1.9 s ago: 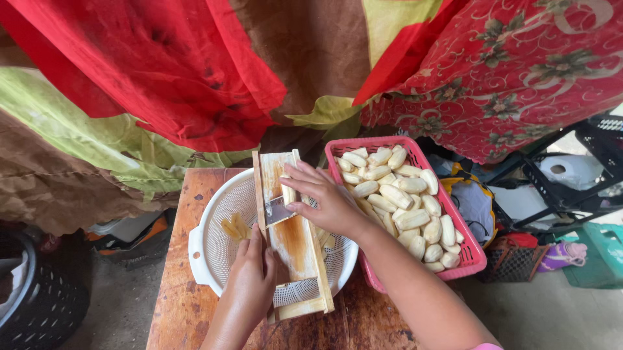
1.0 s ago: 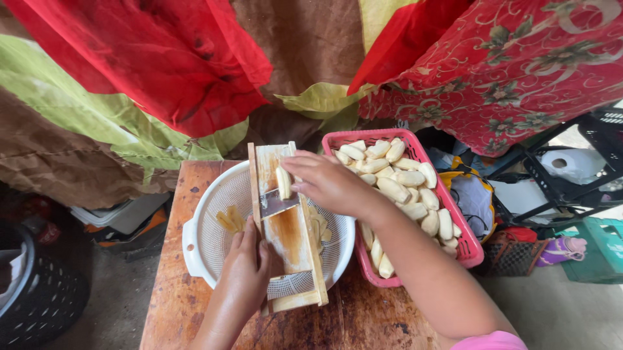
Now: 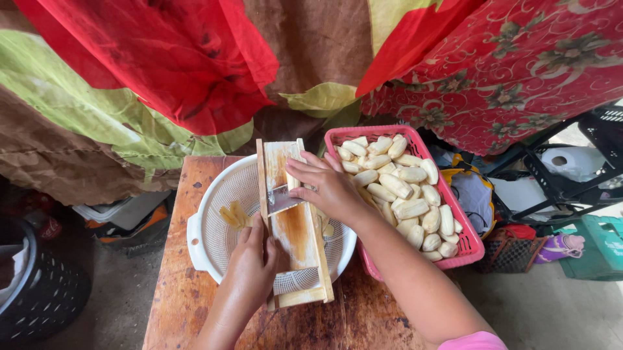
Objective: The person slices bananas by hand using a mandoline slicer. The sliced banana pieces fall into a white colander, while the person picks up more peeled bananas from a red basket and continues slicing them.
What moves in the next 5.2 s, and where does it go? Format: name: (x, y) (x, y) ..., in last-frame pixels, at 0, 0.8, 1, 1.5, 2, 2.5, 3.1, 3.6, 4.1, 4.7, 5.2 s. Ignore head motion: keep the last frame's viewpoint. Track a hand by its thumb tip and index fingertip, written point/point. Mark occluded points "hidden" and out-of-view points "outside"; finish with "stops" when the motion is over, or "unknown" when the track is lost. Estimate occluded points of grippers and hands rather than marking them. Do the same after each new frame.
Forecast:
peeled banana: (293, 179) (293, 190) (289, 192) (296, 204) (294, 216) (294, 192) (298, 222) (292, 190) (297, 216) (291, 226) (292, 194)
right hand: (292, 196)/(287, 169) (290, 206)/(285, 177) (289, 212)/(284, 182) (294, 222)/(288, 206) (293, 231)/(287, 202) (293, 209)/(288, 183) (295, 238)/(290, 211) (289, 204)/(285, 180) (293, 232)/(290, 206) (292, 241)/(284, 218) (291, 206)/(286, 184)

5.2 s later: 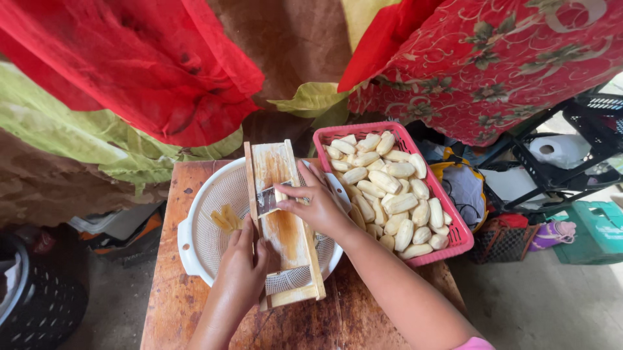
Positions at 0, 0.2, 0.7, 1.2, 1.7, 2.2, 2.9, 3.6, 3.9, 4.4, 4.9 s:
wooden mandoline slicer: (282, 224) (283, 226) (284, 225) (284, 223) (284, 223) (284, 226) (283, 224) (241, 219) (233, 207) (273, 218) (274, 220)
peeled banana: (281, 195) (281, 194) (280, 210) (281, 196) (284, 211) (282, 211) (282, 195) (308, 122) (310, 147) hidden hidden
peeled banana: (385, 182) (385, 182) (385, 182) (385, 182) (385, 182) (385, 182) (385, 182) (385, 182) (385, 182) (383, 184) (360, 176)
left hand: (262, 241)/(246, 216) (260, 244)/(246, 218) (263, 242)/(249, 215) (262, 242)/(248, 215) (262, 242)/(247, 216) (261, 244)/(246, 217) (261, 241)/(244, 216) (210, 237)/(212, 218) (197, 220)/(205, 206) (251, 242)/(234, 218) (254, 240)/(236, 215)
right hand: (280, 207)/(275, 186) (280, 205)/(274, 184) (280, 222)/(272, 202) (284, 206)/(277, 190) (285, 220)/(278, 205) (282, 219)/(277, 205) (281, 199)/(279, 188) (308, 126)/(307, 120) (309, 146)/(308, 140) (375, 186)/(370, 178) (357, 178)/(350, 160)

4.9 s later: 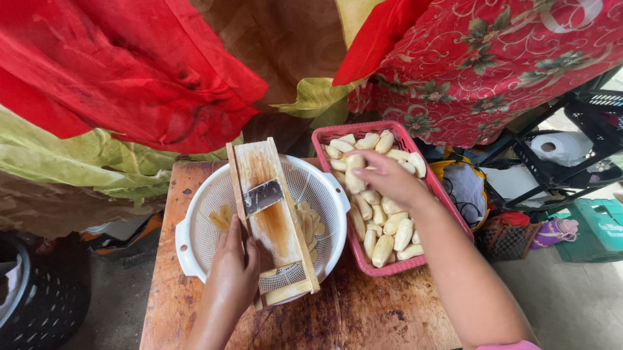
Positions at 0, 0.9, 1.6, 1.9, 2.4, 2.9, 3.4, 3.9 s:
peeled banana: (355, 173) (258, 174) (266, 201) (259, 209) (267, 245) (259, 184) (255, 164) (265, 193)
right hand: (353, 175)/(347, 157) (263, 190)/(260, 163) (271, 219)/(269, 199) (263, 225)/(264, 202) (275, 269)/(271, 232) (263, 202)/(257, 173) (260, 181)/(253, 161) (271, 205)/(260, 184)

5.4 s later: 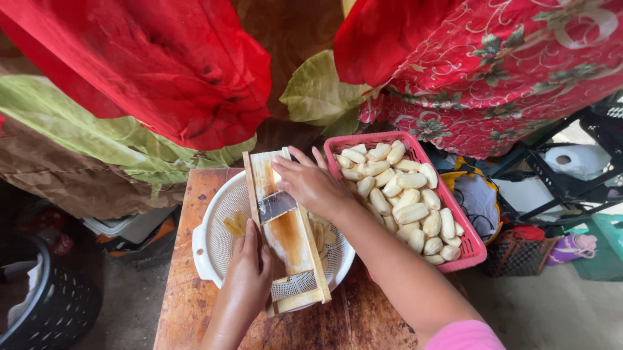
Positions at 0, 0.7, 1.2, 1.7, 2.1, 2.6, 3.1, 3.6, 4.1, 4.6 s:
peeled banana: (277, 173) (273, 179) (274, 181) (284, 238) (279, 186) (281, 187) (289, 240) (279, 179) (292, 230) (284, 197)
right hand: (279, 188)/(273, 166) (274, 192)/(269, 171) (277, 195)/(272, 171) (288, 253)/(280, 229) (279, 200)/(274, 177) (280, 200)/(276, 177) (291, 258)/(283, 227) (279, 194)/(273, 170) (291, 248)/(286, 219) (285, 209)/(277, 187)

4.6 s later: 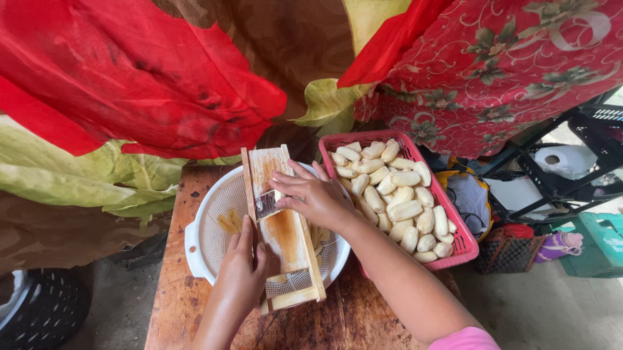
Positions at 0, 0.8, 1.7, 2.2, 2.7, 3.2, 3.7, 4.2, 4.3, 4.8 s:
peeled banana: (278, 195) (284, 215) (286, 222) (278, 198) (287, 221) (279, 200) (283, 211) (281, 206) (285, 227) (282, 203)
right hand: (279, 207)/(271, 186) (282, 225)/(272, 205) (287, 230)/(279, 213) (282, 204)/(272, 193) (286, 227)/(277, 216) (280, 215)/(275, 206) (284, 223)/(283, 215) (282, 217)/(277, 208) (288, 234)/(282, 224) (283, 211)/(281, 203)

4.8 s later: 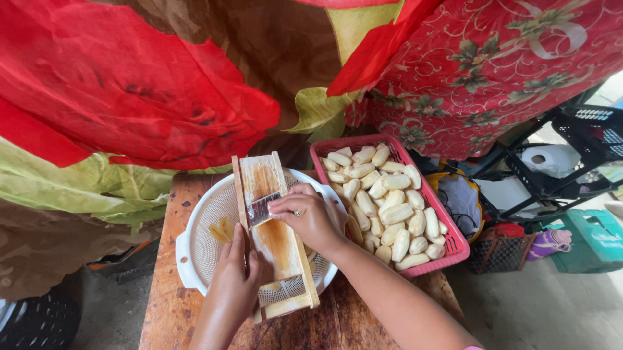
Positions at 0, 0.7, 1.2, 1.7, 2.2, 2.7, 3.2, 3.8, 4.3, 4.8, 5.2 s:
wooden mandoline slicer: (274, 234) (274, 239) (274, 235) (276, 240) (233, 214) (259, 228) (278, 231) stops
peeled banana: (274, 211) (279, 231) (275, 211) (280, 157) hidden hidden hidden hidden hidden hidden hidden
peeled banana: (351, 189) (351, 189) (351, 189) (351, 189) (352, 189) (353, 189) (347, 183) (289, 242) (288, 239) (283, 242) (286, 249)
left hand: (253, 255)/(236, 227) (252, 256)/(234, 227) (255, 254)/(237, 224) (251, 256)/(236, 227) (201, 230)/(212, 211) (233, 244)/(225, 216) (258, 247)/(240, 224) stops
right hand: (275, 218)/(272, 211) (282, 230)/(278, 225) (275, 214)/(276, 207) (279, 156)/(274, 147) (307, 152)/(304, 149) (351, 179)/(341, 173) (347, 177)/(335, 170) (290, 260)/(288, 233) (297, 263)/(288, 229) (290, 268)/(279, 234) (299, 271)/(279, 247)

